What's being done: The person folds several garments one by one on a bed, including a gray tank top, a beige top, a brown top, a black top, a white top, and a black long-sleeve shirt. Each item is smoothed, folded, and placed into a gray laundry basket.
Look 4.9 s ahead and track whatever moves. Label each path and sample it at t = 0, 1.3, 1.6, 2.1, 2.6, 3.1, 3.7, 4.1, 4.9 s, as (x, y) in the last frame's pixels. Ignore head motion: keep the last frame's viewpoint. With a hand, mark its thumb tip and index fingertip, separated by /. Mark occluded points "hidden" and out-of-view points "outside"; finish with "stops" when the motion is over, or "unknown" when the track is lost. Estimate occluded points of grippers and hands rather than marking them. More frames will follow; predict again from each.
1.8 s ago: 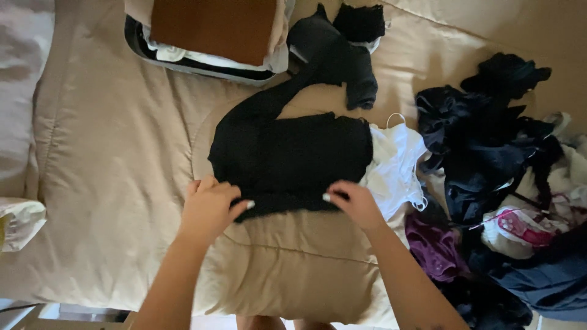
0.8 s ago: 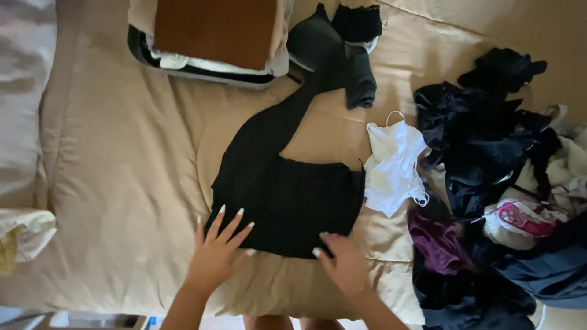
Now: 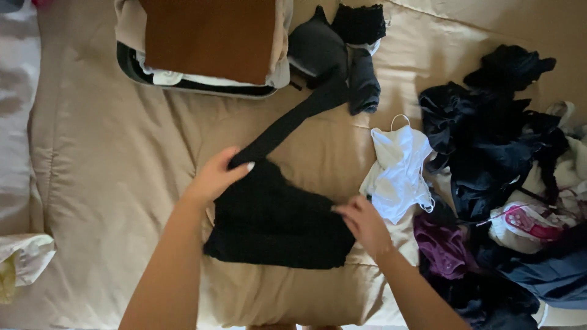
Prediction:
black long-sleeve shirt: (275, 222) (279, 231) (288, 233) (288, 227) (250, 224) (215, 175) outside outside outside
white camisole top: (400, 172) (400, 172) (400, 172) (400, 172) (400, 172) (400, 172) (400, 172) (400, 172) (336, 218)
left hand: (252, 171)/(248, 164) (217, 214)/(205, 210) (278, 220)/(287, 199) (310, 223)/(307, 198) (224, 215)/(202, 205) (171, 166)/(153, 150) outside outside (319, 233)/(298, 195)
right hand: (345, 217)/(339, 207) (353, 232)/(365, 229) (334, 219)/(363, 215) (356, 209)/(374, 205) (267, 227)/(286, 208) (245, 175)/(270, 142) outside (358, 136)/(388, 113) (356, 214)/(349, 201)

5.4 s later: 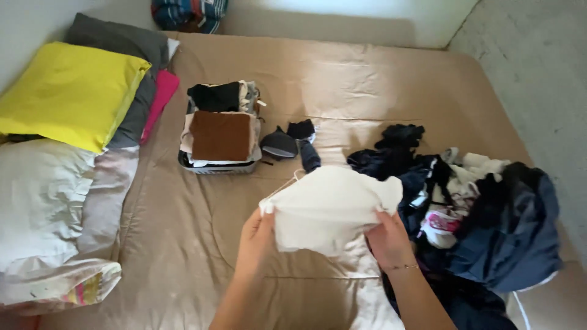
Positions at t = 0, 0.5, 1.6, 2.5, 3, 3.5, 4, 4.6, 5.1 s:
white camisole top: (328, 209) (363, 228) (326, 221) (339, 227) (340, 205) (334, 167) (336, 229) (339, 194) (341, 204)
left hand: (270, 206)/(281, 204) (278, 225)/(289, 214) (281, 166)/(277, 149) (298, 164)/(307, 175) (292, 172)/(297, 168) (312, 164)/(319, 118) (342, 200)/(329, 150) (260, 132)/(272, 140) (231, 199)/(220, 196)
right hand: (377, 204)/(372, 189) (439, 205)/(425, 191) (355, 229)/(350, 225) (339, 187)/(362, 158) (356, 179)/(356, 160) (326, 210)/(331, 170) (351, 174)/(342, 162) (418, 200)/(422, 198) (453, 172)/(450, 173)

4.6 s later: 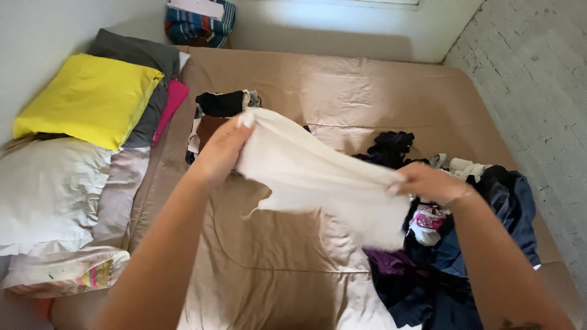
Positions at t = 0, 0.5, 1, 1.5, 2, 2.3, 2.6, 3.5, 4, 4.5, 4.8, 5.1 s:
white camisole top: (321, 179) (325, 190) (315, 173) (293, 219) (288, 253) (278, 248) (271, 250) (299, 255) (288, 246) (291, 242) (299, 226) (294, 213)
left hand: (256, 125)/(266, 133) (231, 187)/(222, 185) (224, 169)/(223, 173) (218, 235)/(220, 229) (223, 263)/(224, 274) (227, 268)/(217, 272) (237, 267)/(236, 260) (332, 294)/(333, 281) (277, 271)/(275, 260) (259, 255)/(263, 252) (276, 214)/(273, 210) (273, 208)/(276, 196)
right hand: (393, 188)/(398, 188) (423, 164)/(421, 166) (412, 181)/(409, 176) (356, 266)/(355, 252) (342, 311)/(346, 299) (290, 242)/(287, 234) (262, 221)/(254, 218) (338, 244)/(345, 239) (313, 236)/(309, 232) (309, 262)/(302, 256) (321, 230)/(326, 230) (301, 211)/(314, 208)

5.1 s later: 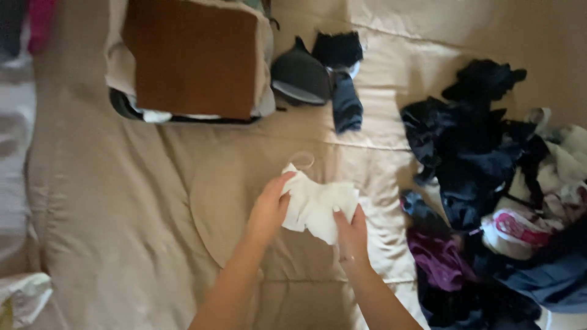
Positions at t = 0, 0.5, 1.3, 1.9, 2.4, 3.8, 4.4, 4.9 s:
white camisole top: (318, 206) (194, 38) (204, 51) stops
black bra: (475, 182) (475, 182) (475, 182) (475, 182) (448, 193) (322, 40) (301, 71) (301, 71)
pale socks: hidden hidden hidden hidden (512, 163) (477, 151) (478, 150) (351, 92)
left hand: (284, 195)/(289, 173) (143, 5)/outside (199, 49)/(192, 21) (333, 260)/(313, 227) (416, 236)/(430, 198) (320, 32)/(284, 35) (290, 172)/(291, 187) (296, 202)/(303, 212)
right hand: (332, 207)/(348, 195) (242, 52)/(262, 13) (292, 186)/(304, 159) (453, 227)/(460, 218) (459, 211)/(462, 204) (463, 168)/(471, 143) (475, 162)/(469, 142) (360, 100)/(362, 76)

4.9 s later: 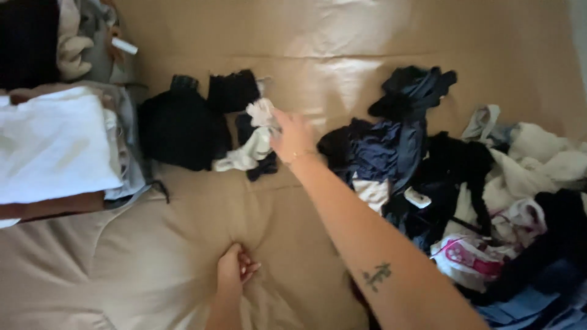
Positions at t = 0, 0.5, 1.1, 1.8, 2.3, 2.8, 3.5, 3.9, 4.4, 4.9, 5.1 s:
small black top: (336, 148) (330, 213) outside outside outside outside outside outside outside outside (258, 317)
left hand: (242, 249)/(248, 260) (246, 246)/(258, 260) outside outside outside outside outside unknown
right hand: (278, 139)/(276, 113) (351, 204)/(338, 204) outside outside outside unknown

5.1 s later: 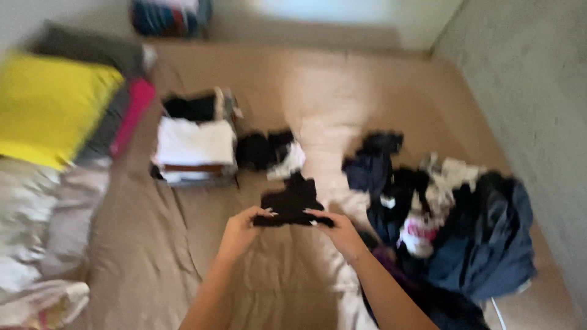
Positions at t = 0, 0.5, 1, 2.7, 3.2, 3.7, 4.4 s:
small black top: (292, 205) (290, 246) (294, 231) (202, 110) stops
dark navy-black garment: (364, 173) (364, 173) (364, 173) (364, 173) (364, 173) (355, 199) (347, 235)
left hand: (267, 228)/(269, 218) (264, 284)/(268, 274) (256, 233)/(254, 238) unknown
right hand: (315, 229)/(311, 216) (306, 274)/(302, 265) (299, 227)/(311, 223) (295, 168)/(298, 159) (366, 193)/(370, 175) (392, 195)/(388, 192) (400, 245)/(393, 244)

